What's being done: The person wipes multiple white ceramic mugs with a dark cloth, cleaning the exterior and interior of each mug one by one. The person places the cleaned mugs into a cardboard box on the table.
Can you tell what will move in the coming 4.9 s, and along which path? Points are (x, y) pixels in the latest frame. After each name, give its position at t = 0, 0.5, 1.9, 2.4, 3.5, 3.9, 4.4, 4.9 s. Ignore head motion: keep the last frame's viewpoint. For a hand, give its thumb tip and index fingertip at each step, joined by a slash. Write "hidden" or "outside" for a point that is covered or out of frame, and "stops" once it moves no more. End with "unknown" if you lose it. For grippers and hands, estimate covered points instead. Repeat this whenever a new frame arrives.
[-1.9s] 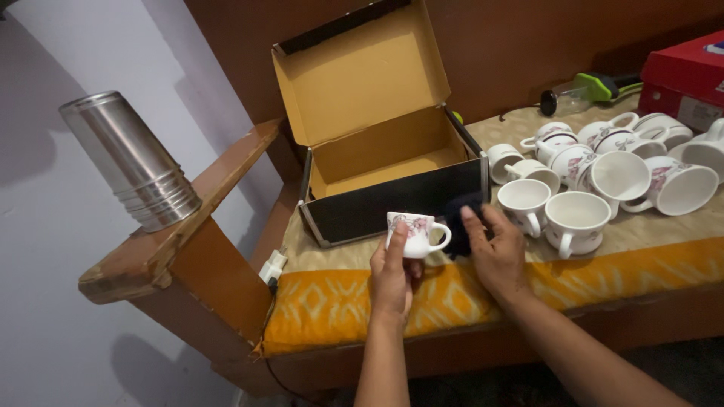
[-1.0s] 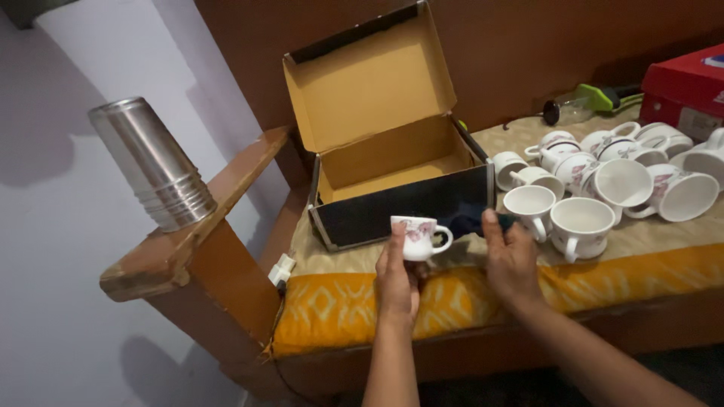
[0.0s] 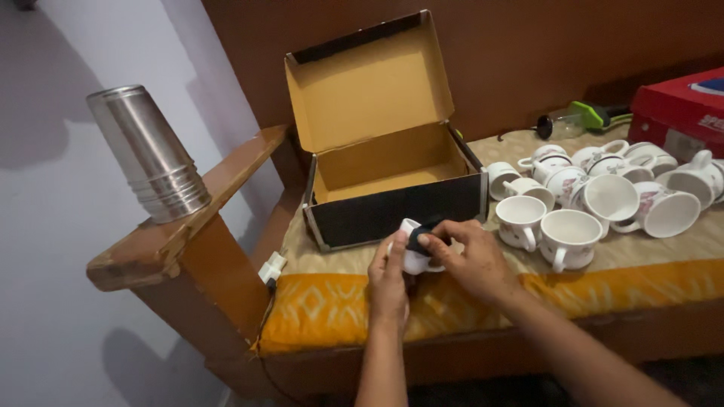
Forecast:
white floral ceramic mug: (412, 249) (444, 233) (415, 230) (417, 246) (438, 242) (430, 246) (425, 229) (451, 150)
dark navy cloth: (422, 239) (468, 232) (475, 236) (425, 217) (472, 237) (475, 246) (453, 228) (453, 225)
left hand: (399, 234)/(409, 228) (400, 234)/(402, 223) (409, 240)/(414, 236) (396, 238)/(412, 245) (451, 251)/(431, 251) (441, 253)/(422, 242) (439, 240)/(418, 222) (458, 154)/(450, 148)
right hand: (425, 241)/(433, 244) (477, 226)/(463, 226) (495, 219)/(488, 224) (425, 259)/(435, 242) (451, 255)/(458, 233) (455, 252)/(465, 248) (444, 238)/(461, 236) (444, 231)/(459, 227)

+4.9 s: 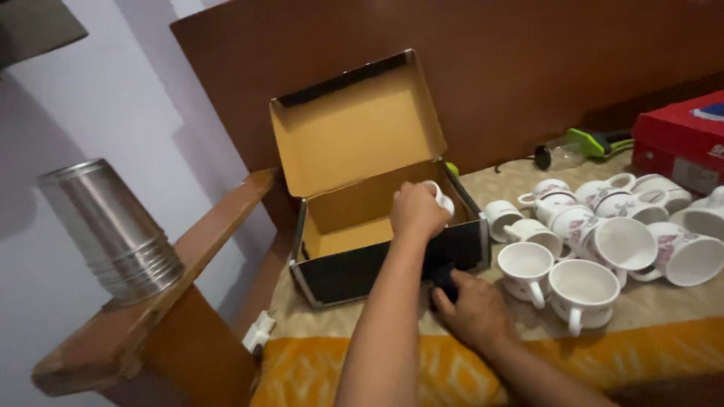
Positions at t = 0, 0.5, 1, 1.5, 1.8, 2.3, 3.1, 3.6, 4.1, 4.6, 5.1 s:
white floral ceramic mug: (437, 200) (444, 214) (451, 227) stops
white floral ceramic mug: (526, 269) (526, 269) (526, 269) (523, 272) (502, 265) (410, 323) (392, 314) (398, 320) (396, 324) (400, 325) (403, 325)
dark navy cloth: (445, 283) (446, 284) (449, 288) (429, 296) (439, 299) (461, 305) (398, 320) (426, 315) (435, 313) (441, 312) (443, 314)
left hand: (444, 205)/(435, 197) (451, 229)/(443, 227) (460, 205)/(446, 200) (510, 298)/(519, 280) (493, 296)/(497, 284) (402, 339)/(396, 318) (388, 332)/(393, 311) (388, 344)/(391, 307) (392, 348)/(382, 299) (398, 353)/(385, 299) (404, 353)/(389, 301)
right hand: (435, 291)/(452, 284) (438, 295)/(453, 291) (442, 292)/(455, 287) (446, 316)/(451, 284) (448, 336)/(442, 311) (479, 312)/(473, 288) (404, 363)/(399, 304) (404, 365)/(415, 305) (428, 322)/(421, 307) (434, 326)/(426, 309) (434, 329)/(428, 310)

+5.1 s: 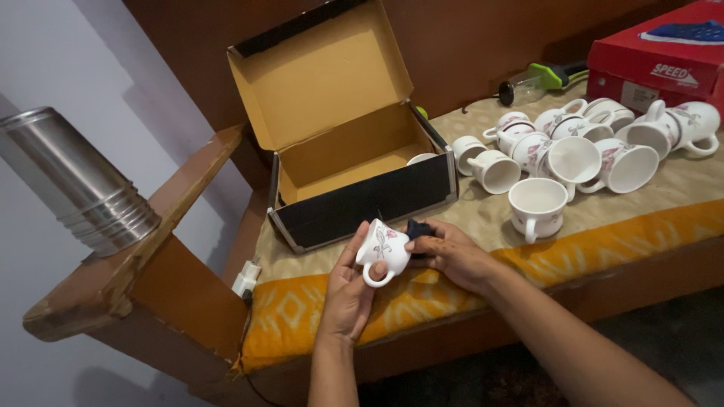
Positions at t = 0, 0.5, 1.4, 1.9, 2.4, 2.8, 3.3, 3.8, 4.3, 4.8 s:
white floral ceramic mug: (384, 248) (380, 246) (374, 243) (379, 243) (382, 245) (380, 245) (352, 242) (363, 239) (362, 250) (365, 240)
dark navy cloth: (419, 233) (416, 231) (430, 259) (417, 267) (419, 264) (420, 256) (368, 241) (393, 234) (371, 252) (398, 227)
left hand: (385, 265)/(369, 227) (376, 263)/(364, 225) (371, 253)/(363, 226) (375, 256)/(364, 227) (379, 258)/(365, 228) (375, 257)/(367, 229) (358, 254)/(364, 237) (356, 251)/(366, 239) (365, 266)/(368, 250) (377, 251)/(373, 244)
right hand: (411, 245)/(405, 232) (430, 235)/(415, 220) (416, 251)/(422, 245) (399, 250)/(395, 229) (400, 249)/(398, 232) (419, 235)/(419, 227) (379, 284)/(370, 237) (378, 266)/(397, 236) (385, 276)/(360, 231) (402, 259)/(397, 216)

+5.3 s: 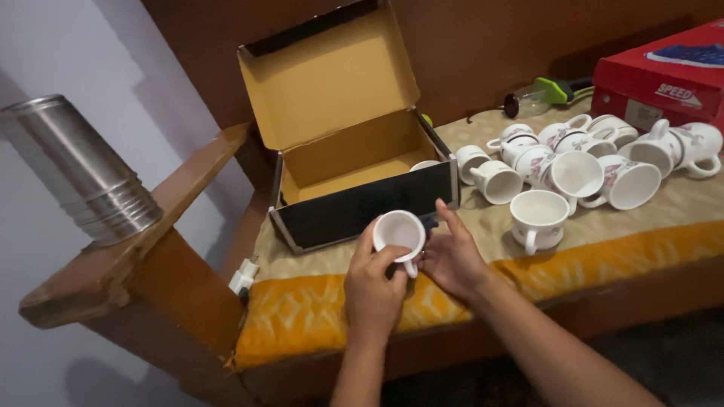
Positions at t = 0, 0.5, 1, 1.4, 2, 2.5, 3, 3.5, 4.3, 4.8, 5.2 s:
white floral ceramic mug: (399, 237) (388, 233) (402, 237) (398, 234) (411, 228) (362, 240) (383, 233) (368, 237) (385, 249) (374, 238) (369, 239)
dark navy cloth: (429, 225) (431, 225) (437, 228) (441, 228) (444, 225) (425, 232) (366, 249) (372, 247) (405, 245) (384, 222) (376, 234)
left hand: (406, 263)/(405, 248) (404, 255)/(398, 245) (406, 262)/(404, 247) (402, 261)/(399, 247) (424, 262)/(378, 211) (388, 253)/(340, 232) (382, 245)/(360, 227) (392, 252)/(365, 231) (398, 269)/(375, 229) (398, 245)/(370, 231) (401, 242)/(371, 232)
right hand: (442, 201)/(399, 234) (466, 197)/(410, 216) (464, 198)/(416, 217) (426, 218)/(416, 219) (421, 215)/(407, 219) (435, 238)/(428, 217) (377, 251)/(377, 234) (373, 276)/(394, 246) (404, 254)/(393, 258) (393, 227)/(390, 184) (416, 217)/(394, 197)

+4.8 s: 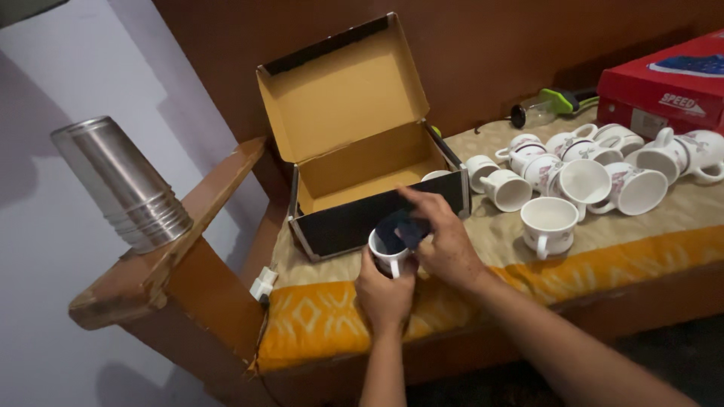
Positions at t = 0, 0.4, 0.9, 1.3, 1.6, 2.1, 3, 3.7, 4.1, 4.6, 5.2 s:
white floral ceramic mug: (389, 248) (385, 249) (426, 247) (428, 239) (431, 257) (429, 265) (438, 246) (445, 244) (442, 249) (433, 249) (436, 246)
dark navy cloth: (399, 232) (392, 243) (436, 252) (441, 239) (434, 252) (422, 271) (372, 254) (459, 258) (455, 263) (443, 278) (424, 266)
left hand: (413, 254)/(385, 240) (416, 251)/(387, 241) (448, 270)/(402, 221) (471, 290)/(448, 247) (450, 300)/(431, 259) (443, 286)/(424, 264) (392, 248)/(379, 242) (454, 262)/(456, 240) (449, 271)/(454, 247) (445, 274)/(436, 272) (424, 253)/(430, 267)
right hand: (408, 236)/(404, 195) (430, 226)/(407, 208) (441, 220)/(418, 234) (449, 219)/(421, 243) (445, 225)/(418, 245) (430, 239)/(416, 250) (453, 217)/(431, 239) (452, 217)/(434, 234) (454, 219)/(439, 241) (458, 220)/(436, 237) (440, 244)/(442, 230)

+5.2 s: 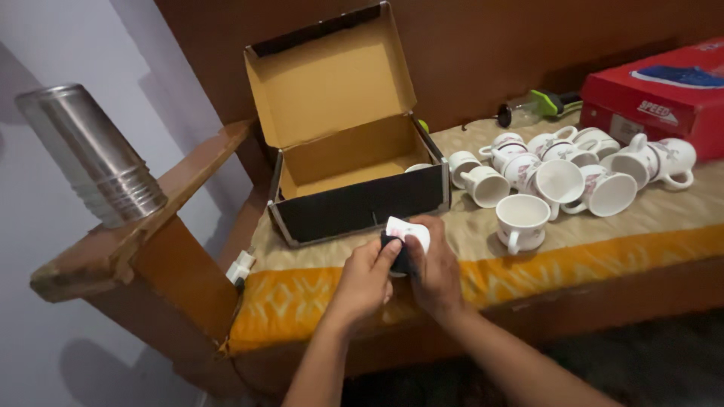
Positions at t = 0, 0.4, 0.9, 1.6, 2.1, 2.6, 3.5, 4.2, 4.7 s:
white floral ceramic mug: (408, 236) (403, 230) (385, 231) (385, 240) (379, 255) (421, 242) (424, 244) (414, 261) (429, 227)
dark navy cloth: (396, 256) (395, 257) (375, 251) (367, 257) (352, 261) (353, 252) hidden (407, 276) (353, 238)
left hand: (397, 242)/(402, 257) (393, 249)/(395, 240) (381, 248)/(377, 243) (367, 247)/(378, 250) (351, 247)/(366, 253) (336, 248)/(336, 239) (455, 308)/(429, 246) (430, 284)/(420, 274) (333, 242)/(341, 219)
right hand: (411, 234)/(416, 221) (436, 220)/(406, 239) (406, 241)/(393, 222) (394, 242)/(385, 236) (385, 280)/(380, 237) (442, 224)/(428, 228) (436, 223)/(423, 234) (424, 242)/(418, 253) (457, 212)/(424, 219)

